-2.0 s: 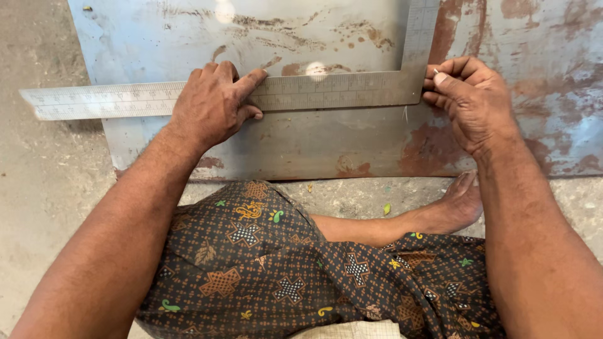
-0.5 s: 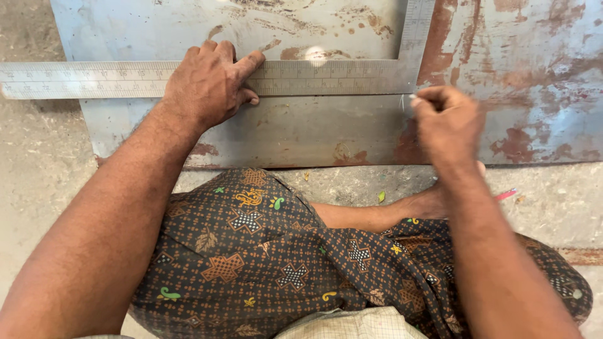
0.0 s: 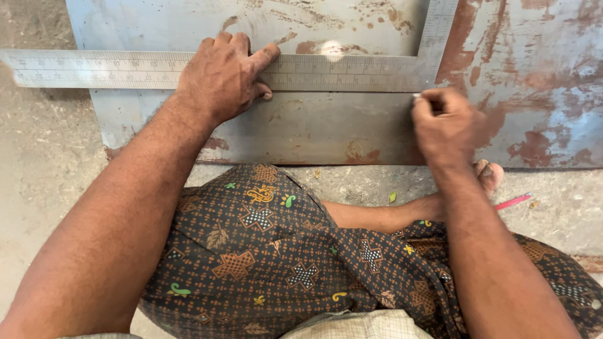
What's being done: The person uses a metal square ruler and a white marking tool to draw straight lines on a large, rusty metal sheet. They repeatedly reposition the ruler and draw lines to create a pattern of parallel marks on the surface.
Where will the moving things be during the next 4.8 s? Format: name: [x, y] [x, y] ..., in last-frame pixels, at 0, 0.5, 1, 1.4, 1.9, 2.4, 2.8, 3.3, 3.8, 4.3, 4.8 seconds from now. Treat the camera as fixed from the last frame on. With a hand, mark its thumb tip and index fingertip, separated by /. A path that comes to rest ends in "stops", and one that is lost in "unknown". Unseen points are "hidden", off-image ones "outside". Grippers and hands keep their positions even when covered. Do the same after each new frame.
white chalk marking stick: [417, 96] [489, 74] [437, 88] [413, 94] [414, 94] [400, 149] [411, 99] [413, 97] [400, 97] stops
right hand: [424, 98]/[425, 94] [493, 82]/[495, 76] [444, 92]/[443, 86] [422, 98]/[422, 96] [421, 98]/[421, 98] [414, 137]/[415, 139] [420, 104]/[421, 102] [418, 99]/[422, 99] [406, 102]/[408, 97] stops

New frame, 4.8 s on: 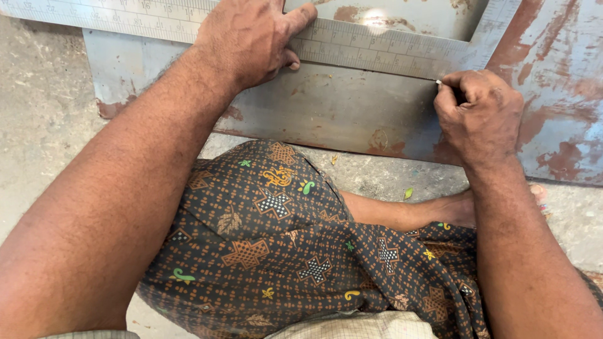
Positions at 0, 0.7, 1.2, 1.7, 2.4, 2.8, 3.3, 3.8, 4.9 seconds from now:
metal square ruler: [330, 42] [329, 42] [327, 43] [330, 41] [330, 40] [331, 38] [330, 36] [324, 33] [313, 33]
white chalk marking stick: [439, 83] [433, 105] [435, 85] [499, 56] [503, 35] [503, 39] [504, 36] [498, 37] [509, 28]
left hand: [298, 64]/[308, 7] [296, 63]/[306, 8] [296, 64]/[307, 6] [299, 64]/[311, 4] [292, 62]/[307, 4] [288, 57]/[305, 1] [288, 59]/[303, 2] [281, 55]/[292, 0] [277, 56]/outside
right hand: [450, 89]/[447, 85] [438, 105]/[438, 97] [443, 90]/[444, 89] [503, 64]/[501, 64] [505, 47]/[511, 38] [505, 44]/[509, 38] [506, 42]/[509, 36] [501, 41]/[505, 33] [517, 34]/[522, 31]

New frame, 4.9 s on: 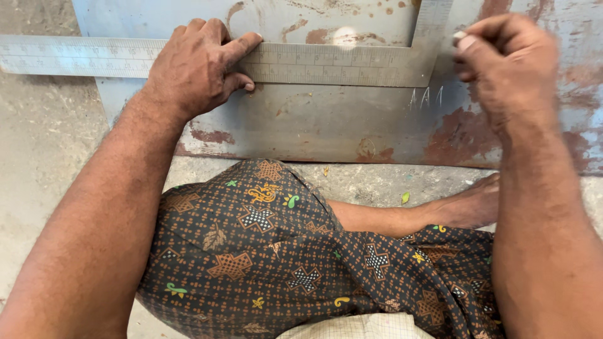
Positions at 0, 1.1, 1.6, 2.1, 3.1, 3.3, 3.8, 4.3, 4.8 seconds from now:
white chalk marking stick: [459, 36] [403, 93] [388, 97] [393, 95] [387, 95] [385, 96] [386, 101] [387, 95] [389, 141]
right hand: [468, 40]/[472, 37] [409, 96]/[411, 90] [394, 99]/[397, 93] [397, 97]/[402, 94] [394, 98]/[397, 96] [390, 98]/[393, 97] [395, 103]/[396, 97] [399, 100]/[396, 95] [399, 134]/[401, 131]

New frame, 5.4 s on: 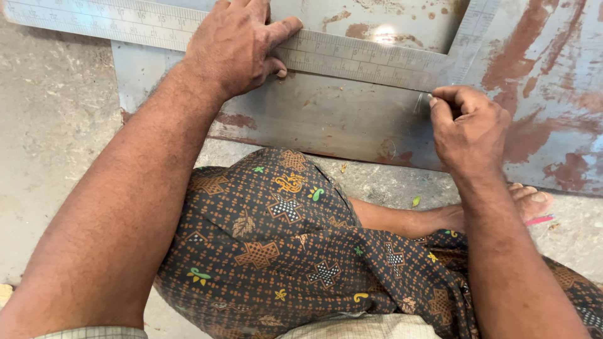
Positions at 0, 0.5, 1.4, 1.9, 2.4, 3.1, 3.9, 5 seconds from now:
white chalk marking stick: [432, 97] [424, 94] [422, 107] [423, 93] [421, 93] [564, 57] [409, 90] [403, 91]
right hand: [437, 99]/[439, 92] [431, 96]/[432, 92] [422, 111]/[424, 106] [432, 98]/[431, 91] [429, 101]/[426, 99] [562, 67]/[568, 59] [415, 93]/[415, 91] [409, 93]/[411, 89]

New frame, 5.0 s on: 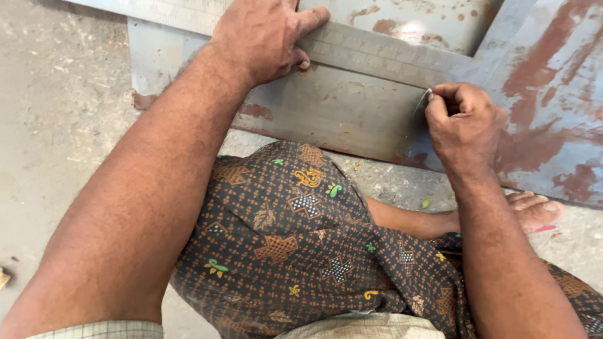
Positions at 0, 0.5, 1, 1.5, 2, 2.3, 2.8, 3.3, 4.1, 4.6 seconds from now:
metal square ruler: [341, 45] [340, 43] [342, 44] [342, 45] [343, 45] [345, 44] [331, 80] [345, 99] [349, 92] [353, 71]
white chalk marking stick: [430, 91] [426, 89] [423, 91] [423, 90] [421, 90] [423, 89] [420, 116] [417, 138] [423, 129] [434, 121]
left hand: [308, 63]/[321, 12] [309, 57]/[320, 13] [311, 58]/[320, 17] [312, 57]/[322, 20] [311, 56]/[322, 19] [314, 55]/[321, 19] [308, 88]/[328, 45] [322, 113]/[336, 73] [327, 106]/[340, 65] [326, 94]/[340, 54]
right hand: [436, 93]/[438, 90] [432, 89]/[434, 90] [428, 93]/[431, 89] [428, 92]/[429, 89] [427, 92]/[429, 89] [430, 89]/[431, 88] [418, 116]/[428, 117] [423, 141]/[423, 135] [426, 136]/[426, 131] [439, 123]/[443, 119]

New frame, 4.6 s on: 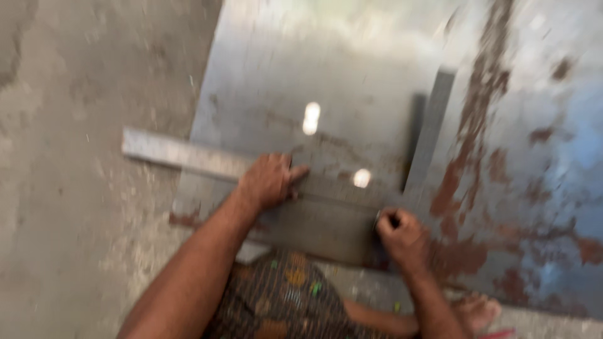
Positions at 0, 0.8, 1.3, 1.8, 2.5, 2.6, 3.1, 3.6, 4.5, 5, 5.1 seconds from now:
white chalk marking stick: [380, 215] [378, 202] [419, 191] [378, 200] [374, 199] [375, 198] [374, 198] [374, 198] [371, 197] stops
left hand: [297, 197]/[306, 169] [296, 189]/[305, 157] [296, 187]/[305, 155] [296, 187]/[304, 154] stops
right hand: [383, 217]/[386, 213] [380, 204]/[383, 201] [423, 193]/[423, 191] [382, 202]/[384, 199] [378, 201]/[380, 199] [378, 200]/[380, 198] [377, 201]/[378, 198] [378, 199]/[380, 195] [373, 198]/[374, 195] stops

